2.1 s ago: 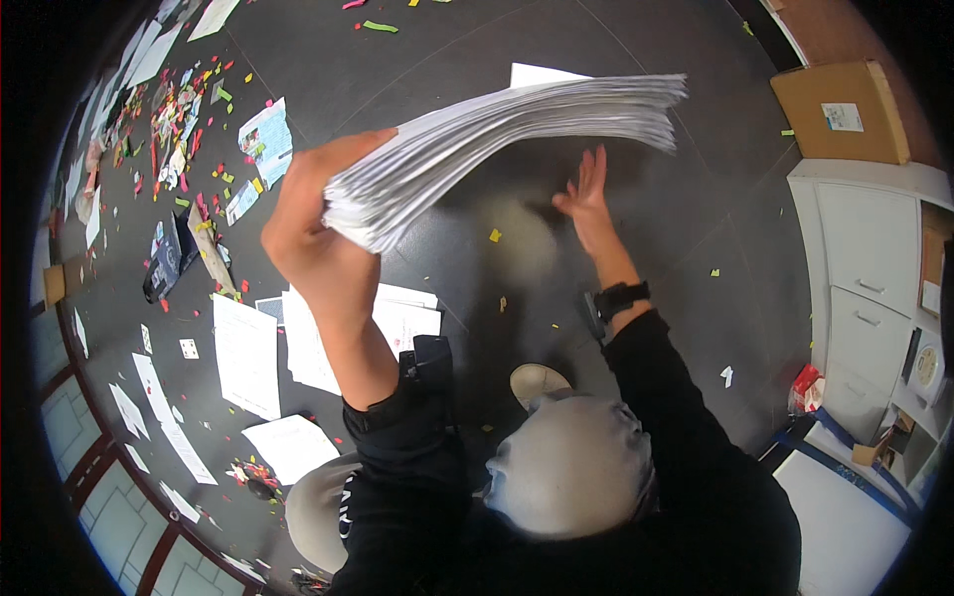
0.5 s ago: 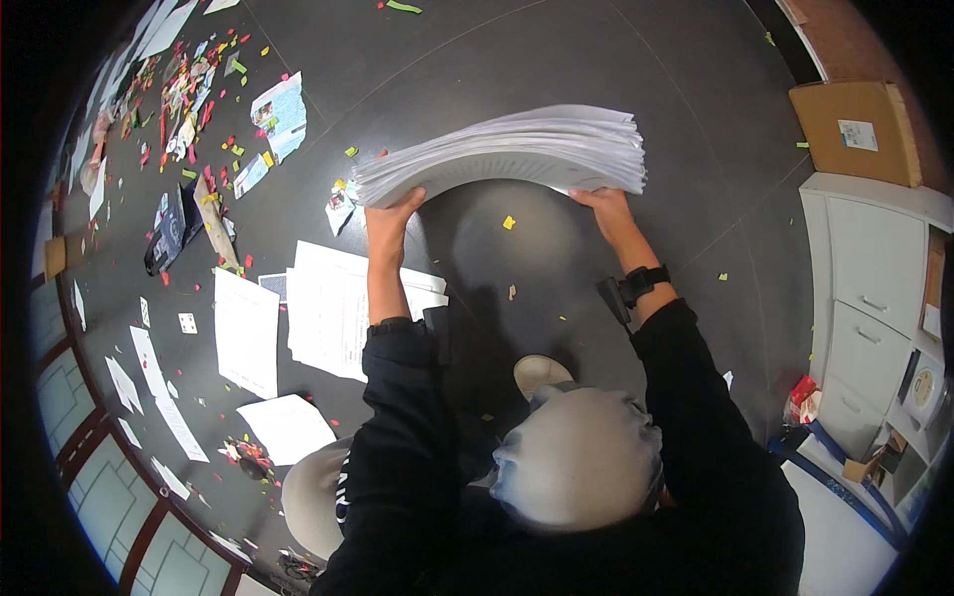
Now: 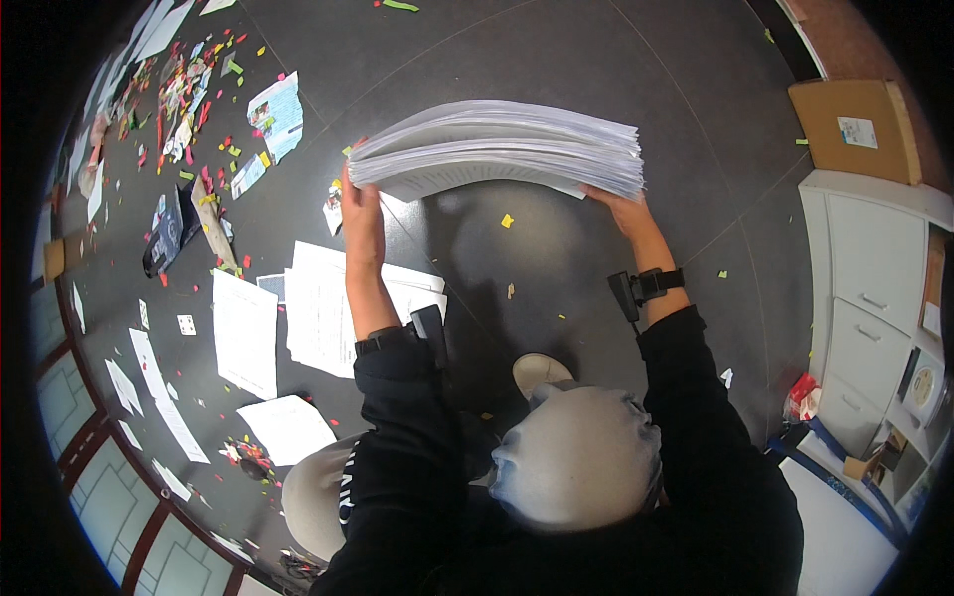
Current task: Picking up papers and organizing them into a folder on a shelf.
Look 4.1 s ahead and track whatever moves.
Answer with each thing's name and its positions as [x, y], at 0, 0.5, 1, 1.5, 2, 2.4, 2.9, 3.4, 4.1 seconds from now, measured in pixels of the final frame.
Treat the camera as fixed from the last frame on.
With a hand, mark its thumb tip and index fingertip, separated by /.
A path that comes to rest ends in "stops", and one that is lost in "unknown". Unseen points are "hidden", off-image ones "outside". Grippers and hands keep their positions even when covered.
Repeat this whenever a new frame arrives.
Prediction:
thick stack of white papers: [499, 146] [506, 170] [505, 176] [510, 176] [531, 280] hidden hidden hidden hidden
left hand: [375, 179]/[367, 152] [356, 154]/[370, 155] [346, 155]/[360, 142] [322, 193]/[380, 161] [303, 236]/[325, 245] unknown
right hand: [582, 183]/[588, 161] [586, 184]/[583, 168] [607, 198]/[598, 182] [592, 179]/[593, 164] [725, 228]/[733, 189] unknown

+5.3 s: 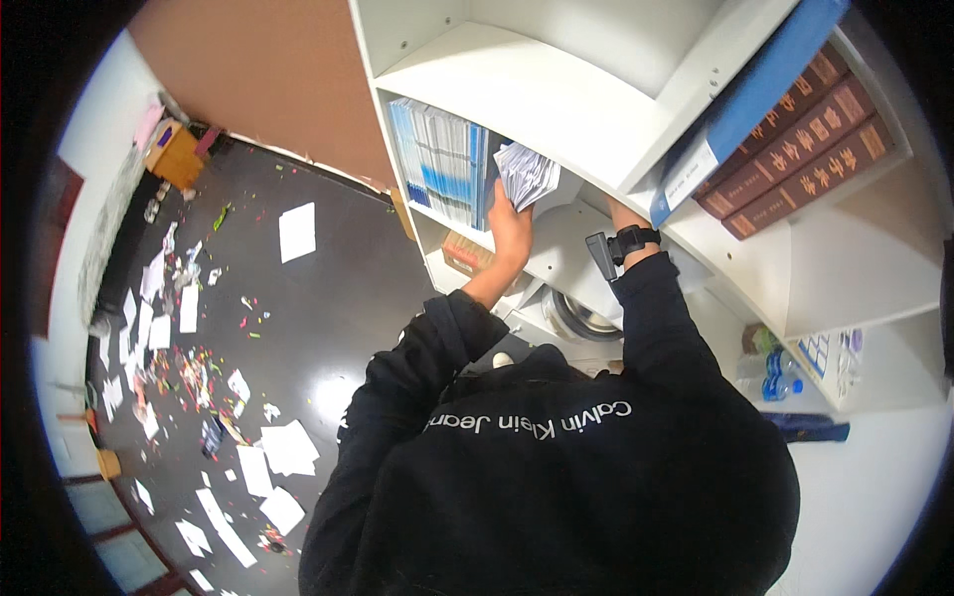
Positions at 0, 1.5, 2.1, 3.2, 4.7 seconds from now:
thick stack of white papers: [526, 174] [502, 163] [517, 173] [477, 170] [483, 173]
left hand: [531, 195]/[508, 172] [499, 227]/[487, 213] [496, 228]/[482, 234] [493, 226]/[482, 230] [455, 190]/[451, 198]
right hand: [599, 163]/[610, 147] [556, 136]/[567, 121] [541, 173]/[549, 156] [464, 128]/[488, 111] [497, 201]/[535, 166]

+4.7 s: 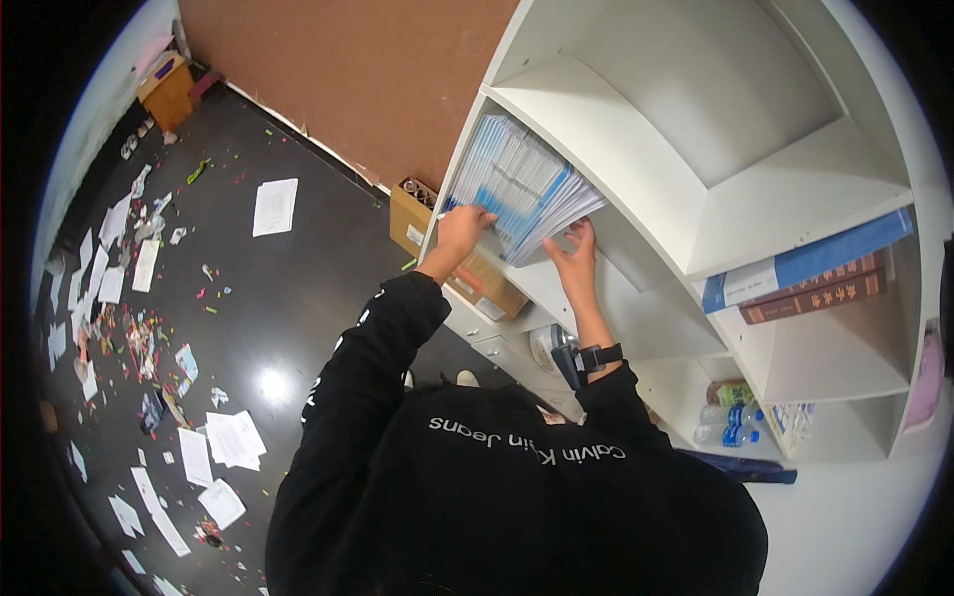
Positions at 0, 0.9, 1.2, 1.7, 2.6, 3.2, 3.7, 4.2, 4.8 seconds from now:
left hand: [494, 215]/[485, 221] [490, 242]/[482, 242] [489, 220]/[481, 209] [478, 223]/[471, 215] [297, 424]/[300, 424] [449, 563]/[446, 559] [369, 528]/[385, 533] [411, 549]/[421, 545] [369, 555]/[382, 553]
right hand: [544, 241]/[584, 216] [558, 176]/[597, 173] [569, 180]/[586, 176] [536, 228]/[579, 206] [493, 327]/[489, 315] [464, 417]/[451, 409] [378, 408]/[369, 404] [302, 432]/[291, 423] [222, 441]/[231, 428]

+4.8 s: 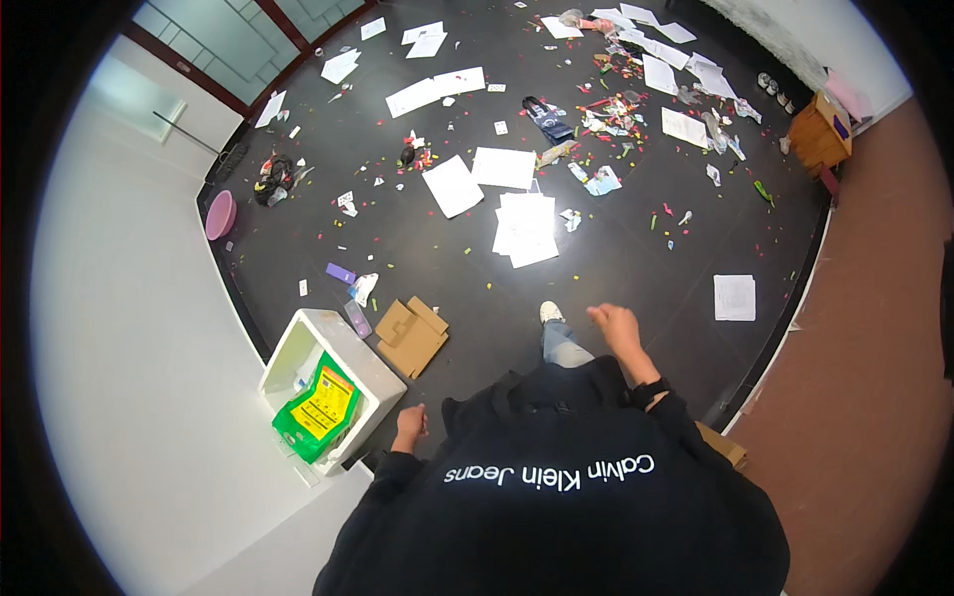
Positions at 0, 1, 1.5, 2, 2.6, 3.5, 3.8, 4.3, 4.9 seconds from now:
white printed document: [504, 167] [504, 167] [504, 167] [504, 167] [504, 167] [502, 180] [472, 152] [407, 70] [342, 65]
left hand: [422, 403]/[425, 419] [395, 331]/[398, 340] [330, 254]/[335, 257] [358, 209]/[362, 213] [375, 199]/[380, 204] [362, 224]/[365, 226] [365, 195]/[368, 198] [376, 79]/[377, 85] [302, 92]/[301, 81]
right hand: [590, 309]/[598, 318] [508, 187]/[517, 191] [489, 174]/[498, 182] [497, 162]/[503, 167] [499, 161]/[501, 159] [506, 172]/[510, 169] [490, 144]/[492, 143] [431, 56]/[433, 60] [358, 61]/[354, 62]

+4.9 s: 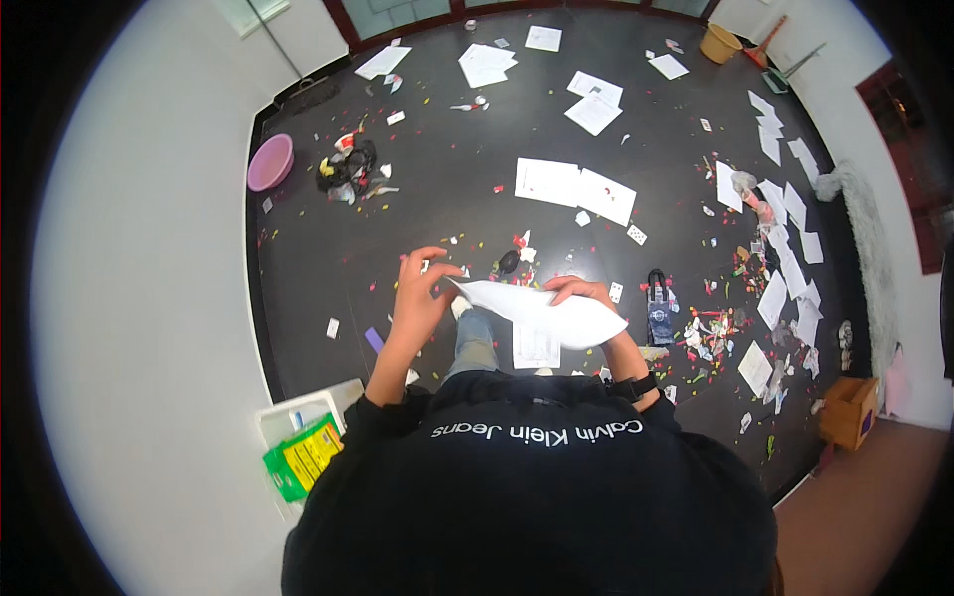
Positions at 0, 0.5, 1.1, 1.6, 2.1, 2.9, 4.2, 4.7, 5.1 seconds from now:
white printed document: [537, 311] [444, 232] [426, 165] [458, 58] [474, 43] outside [483, 64] [529, 57] [540, 58]
white titled sheet with red stamp: [547, 182] [547, 182] [547, 182] [547, 182] [547, 182] [547, 182] [547, 182] [560, 198] [549, 165]
left hand: [449, 292]/[456, 274] [363, 242]/[361, 229] [383, 182]/[385, 177] [412, 60]/[413, 54] [437, 37]/[446, 29] outside [474, 45]/[471, 46] [517, 44]/[514, 43] [526, 49]/[524, 50]
right hand: [559, 313]/[553, 307] [465, 231]/[460, 232] [450, 152]/[444, 151] [489, 69]/[485, 72] [504, 49]/[500, 51] [535, 47]/[539, 55] [550, 157]/[556, 158] [536, 185]/[537, 177] [554, 158]/[558, 157]

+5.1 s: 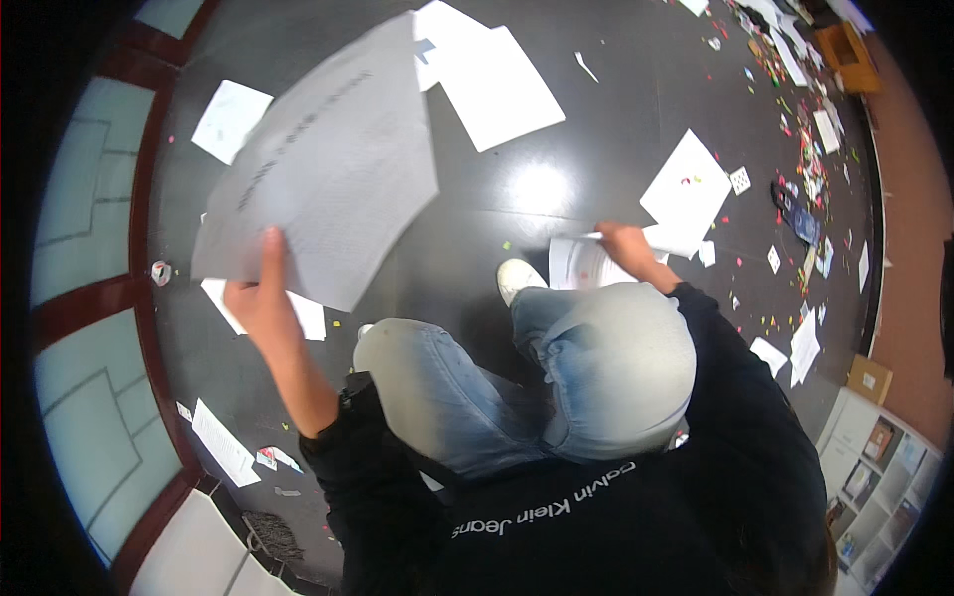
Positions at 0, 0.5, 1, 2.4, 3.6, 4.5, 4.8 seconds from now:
white printed document: [328, 171] [307, 172] [259, 141] [375, 198] [346, 207] [378, 194] [349, 207]
white titled sheet with red stamp: [604, 259] [625, 78] [457, 176] [383, 184] [348, 195] [381, 185] [350, 197]
white text sheet with red stamp: [687, 183] [687, 183] hidden [653, 198] [667, 134] [549, 57] [518, 110]
left hand: [272, 229]/[268, 229] [243, 225]/[257, 204] [301, 194]/[359, 163] [353, 244]/[342, 233] [337, 255]/[324, 239] [365, 255]/[365, 220] [316, 281]/[349, 218]
right hand: [601, 243]/[599, 232] [737, 87]/[717, 49] [557, 62]/[532, 56] [583, 245]/[602, 222] [733, 166]/[735, 158] [667, 10]/outside outside

